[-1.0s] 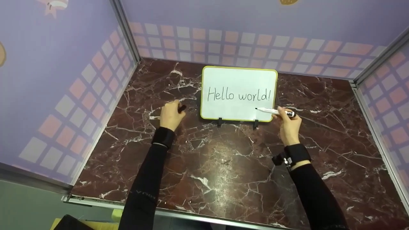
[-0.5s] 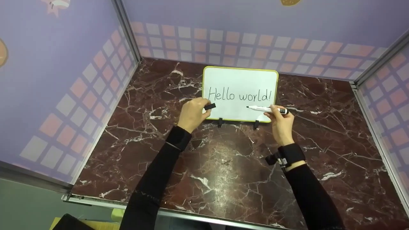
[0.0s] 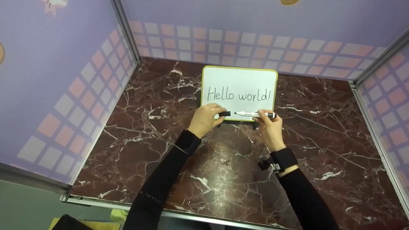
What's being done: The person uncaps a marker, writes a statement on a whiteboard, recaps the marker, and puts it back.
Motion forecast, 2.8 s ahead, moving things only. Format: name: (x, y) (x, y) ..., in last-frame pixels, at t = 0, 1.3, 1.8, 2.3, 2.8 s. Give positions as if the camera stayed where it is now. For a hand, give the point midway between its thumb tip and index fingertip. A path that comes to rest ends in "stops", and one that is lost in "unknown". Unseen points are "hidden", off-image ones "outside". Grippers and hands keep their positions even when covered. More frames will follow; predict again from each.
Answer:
white whiteboard marker: (255, 114) (248, 117) (246, 116) (246, 114) hidden
black marker cap: (224, 114) (228, 116) (228, 113) (232, 107) hidden
right hand: (257, 109) (247, 113) (243, 115) (247, 113) unknown

